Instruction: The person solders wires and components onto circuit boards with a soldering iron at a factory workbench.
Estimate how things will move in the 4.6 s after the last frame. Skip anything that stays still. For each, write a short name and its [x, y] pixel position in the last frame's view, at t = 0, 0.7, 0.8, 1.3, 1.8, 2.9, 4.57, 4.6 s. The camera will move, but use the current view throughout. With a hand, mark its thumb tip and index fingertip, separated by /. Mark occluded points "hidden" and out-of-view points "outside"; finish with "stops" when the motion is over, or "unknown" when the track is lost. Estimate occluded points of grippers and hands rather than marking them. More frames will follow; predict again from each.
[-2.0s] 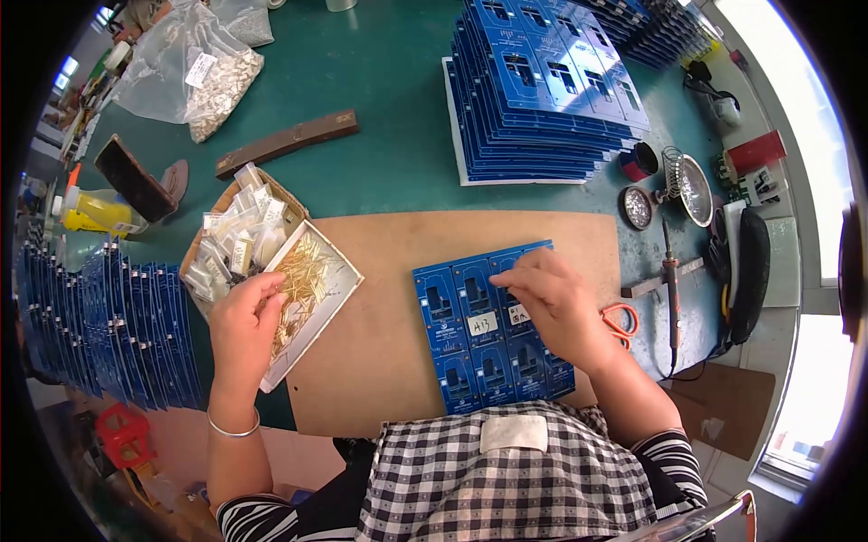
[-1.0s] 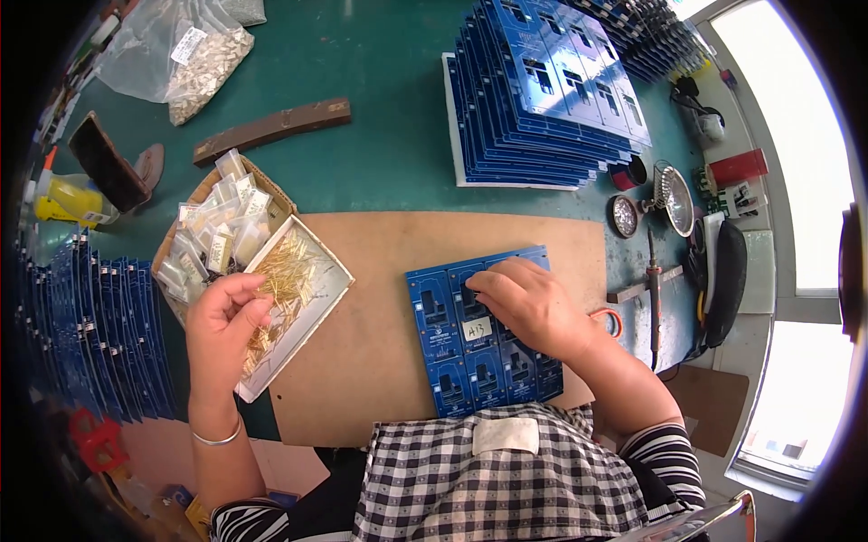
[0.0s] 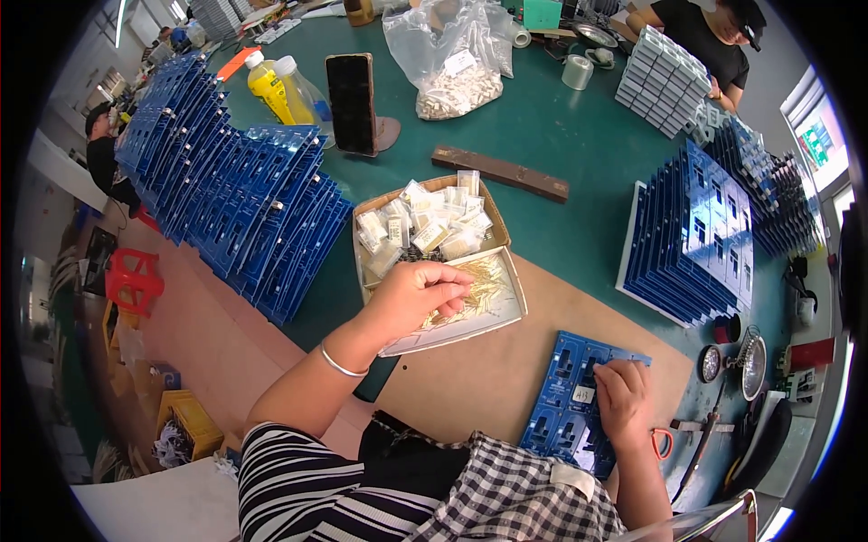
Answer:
small bunch of thin gold pins: [471, 286] [554, 392] [561, 398] [551, 397] [552, 397] [555, 423] [569, 399] [569, 401]
left hand: [460, 290]/[468, 283] [552, 396]/[564, 377] [557, 399]/[564, 388] [544, 391]/[549, 390] [545, 391]/[549, 390] [542, 424]/[560, 401] [560, 404]/[570, 390] [559, 406]/[570, 390]
right hand: [600, 379]/[600, 369] [556, 400]/[558, 390] [565, 396]/[567, 393] [604, 375]/[601, 357] [600, 371]/[602, 346] [577, 411]/[585, 409] [587, 406]/[592, 392] [577, 409]/[581, 397]

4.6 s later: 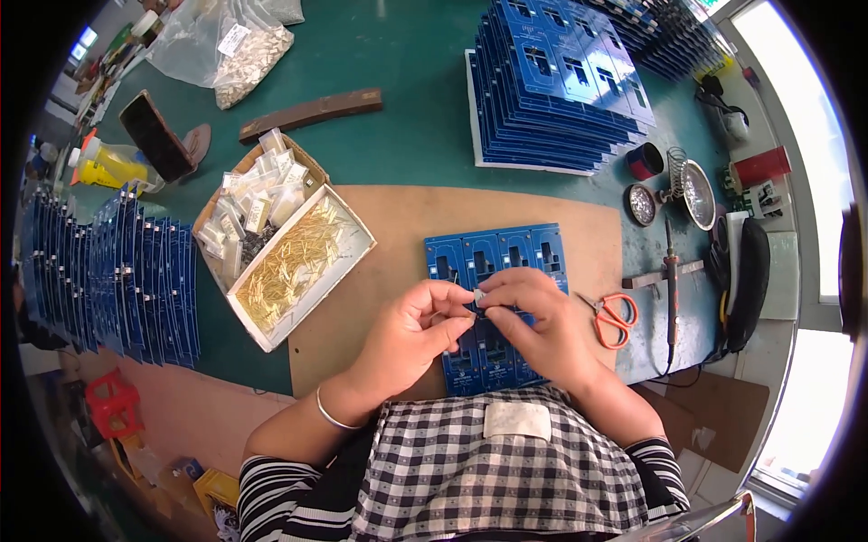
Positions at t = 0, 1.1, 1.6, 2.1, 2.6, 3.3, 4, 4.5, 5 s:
small bunch of thin gold pins: [475, 312] [458, 308] [454, 310] [456, 308] [457, 309] [457, 306] [458, 302] [474, 314] [479, 317]
left hand: [466, 322]/[470, 300] [449, 313]/[452, 305] [446, 313]/[447, 307] [448, 312]/[449, 306] [449, 314]/[452, 306] [448, 311]/[451, 303] [447, 307]/[450, 297] [462, 316]/[466, 310] [470, 325]/[470, 317]
right hand: [489, 317]/[486, 302] [554, 257]/[559, 256] [555, 259]/[562, 258] [558, 257]/[564, 257] [552, 259]/[559, 255] [558, 272]/[557, 255] [571, 274]/[565, 244] [473, 330]/[482, 317] [495, 329]/[495, 313]

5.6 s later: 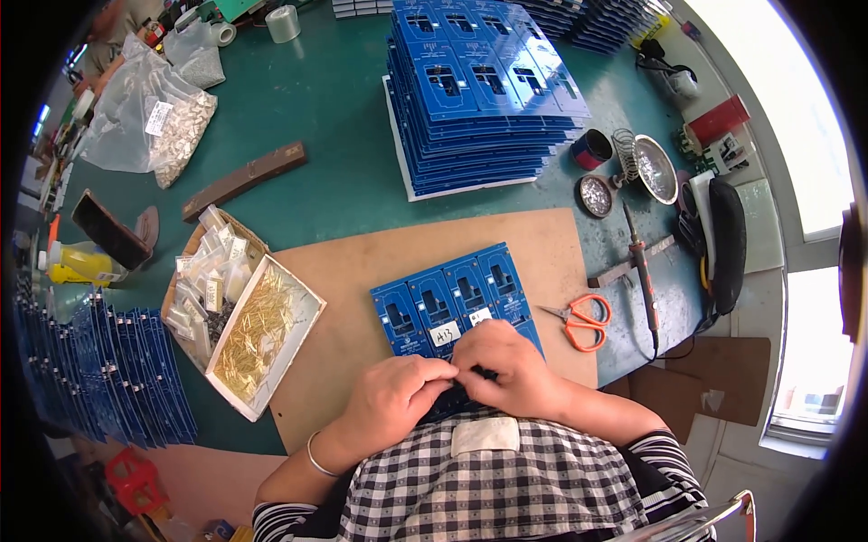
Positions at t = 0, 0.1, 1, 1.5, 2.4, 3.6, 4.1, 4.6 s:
small bunch of thin gold pins: [453, 378] [444, 362] [389, 339] [403, 332] [406, 331] [229, 358] [242, 355] [238, 342]
left hand: [448, 385]/[448, 369] [437, 375]/[437, 361] [382, 342]/[377, 336] [398, 337]/[392, 330] [398, 336]/[398, 332] [229, 366]/[223, 363] [236, 359]/[234, 357] [233, 356]/[234, 343]
right hand: [464, 371]/[463, 369] [480, 327]/[480, 323] [488, 293]/[487, 286] [508, 320]/[510, 309] [508, 320]/[508, 311] [521, 305]/[517, 302] unknown

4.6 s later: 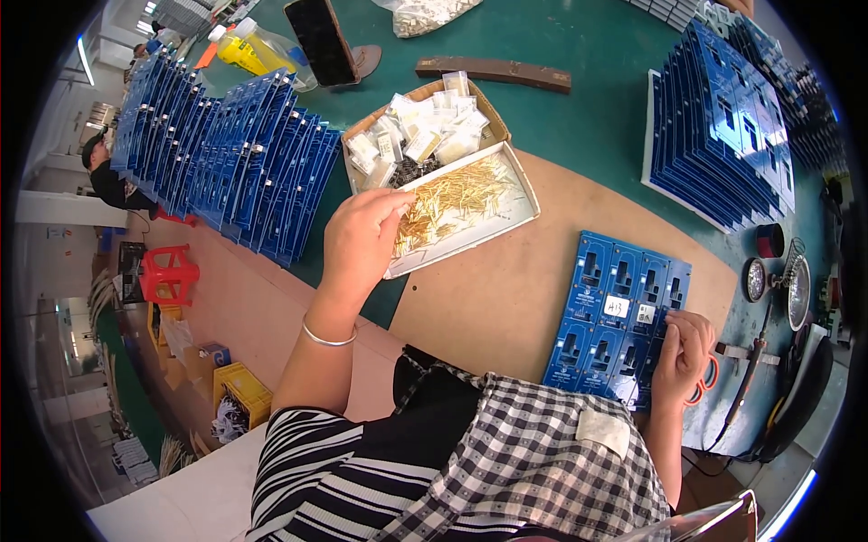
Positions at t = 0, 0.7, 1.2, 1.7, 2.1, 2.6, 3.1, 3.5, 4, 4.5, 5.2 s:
small bunch of thin gold pins: [412, 202] [414, 205] [567, 367] [570, 304] [573, 314] [564, 333] [563, 324] [565, 327] [575, 319] [577, 324] [569, 326]
left hand: [397, 211]/[408, 200] [410, 209]/[408, 201] [562, 361]/[563, 366] [564, 305]/[573, 314] [560, 310]/[571, 315] [553, 325]/[563, 325] [552, 321]/[564, 320] [555, 324]/[565, 320] [563, 316]/[574, 315] [570, 324]/[574, 327] [559, 323]/[565, 325]
right hand: [672, 326]/[670, 324] [671, 326]/[669, 323] [592, 358]/[584, 332] [604, 345]/[618, 317] [564, 334]/[582, 329] [629, 317]/[634, 311] [600, 297]/[597, 271] [598, 295]/[591, 274] [595, 304]/[597, 290] [592, 312]/[598, 296] [636, 299]/[642, 294]

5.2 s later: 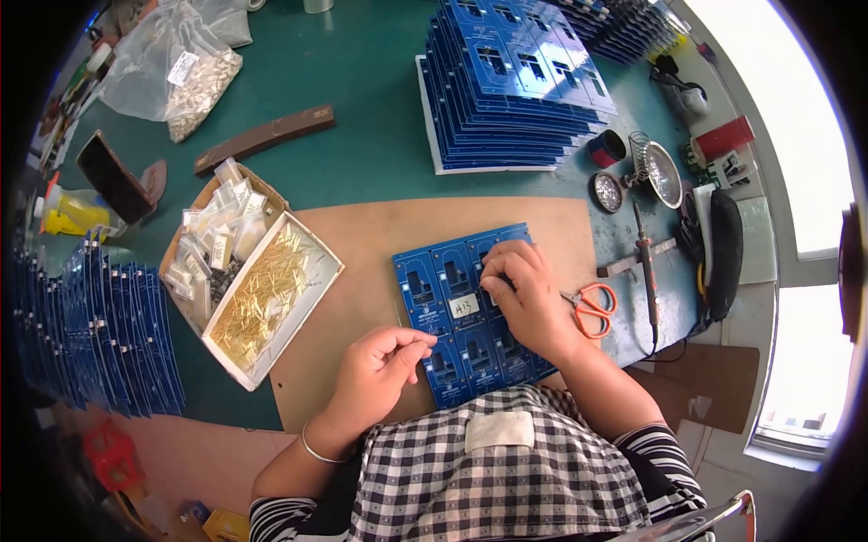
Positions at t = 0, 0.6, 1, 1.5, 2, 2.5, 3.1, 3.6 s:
left hand: [421, 346]/[430, 343] [423, 345]/[432, 344] [424, 345]/[436, 342] [432, 349]/[438, 343] [438, 354]/[439, 354] [436, 347]/[440, 345] [422, 341]/[435, 343] unknown
right hand: [486, 282]/[489, 275] [470, 287]/[473, 284] [465, 300]/[466, 292] [455, 338]/[449, 327] [447, 350]/[445, 344] [453, 343]/[451, 337] [480, 289]/[484, 283] [477, 291]/[479, 286]

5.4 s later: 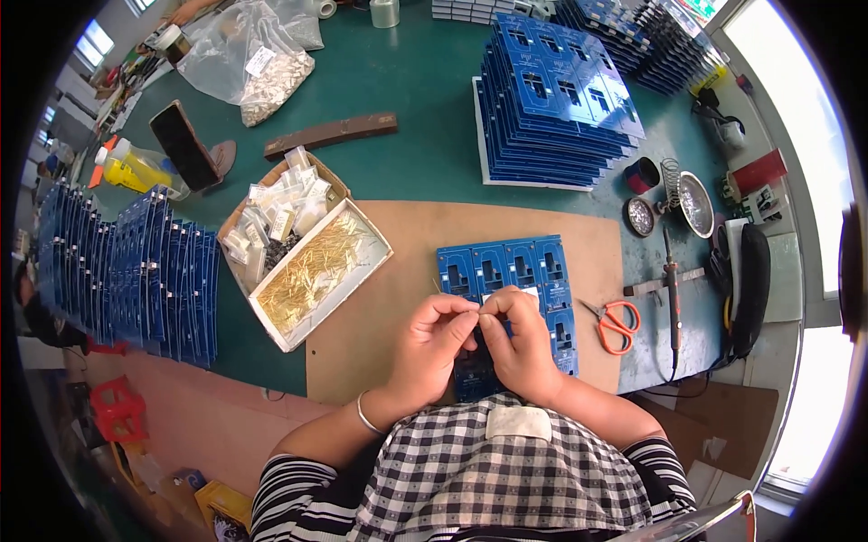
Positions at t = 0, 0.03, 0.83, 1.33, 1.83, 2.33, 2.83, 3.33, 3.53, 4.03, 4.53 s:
small bunch of thin gold pins: [479, 313] [478, 313] [488, 349] [491, 356] [478, 345] [470, 335] [471, 337] [474, 337] [474, 335] [471, 334] [467, 330]
left hand: [468, 318]/[471, 310] [467, 316]/[471, 308] [477, 348]/[479, 319] [485, 364]/[490, 331] [467, 344]/[468, 338] [465, 336]/[462, 330] [466, 338]/[464, 332] [471, 339]/[466, 332] [469, 338]/[467, 331] [465, 337]/[466, 327] [461, 335]/[462, 323]
right hand: [477, 320]/[484, 317] [476, 321]/[483, 317] [497, 353]/[486, 338] [497, 359]/[501, 352] [551, 303]/[559, 297] [535, 291]/[538, 286] [534, 290]/[535, 282] [540, 306]/[530, 287] [549, 306]/[538, 281] [544, 314]/[530, 290] [545, 309]/[528, 289]

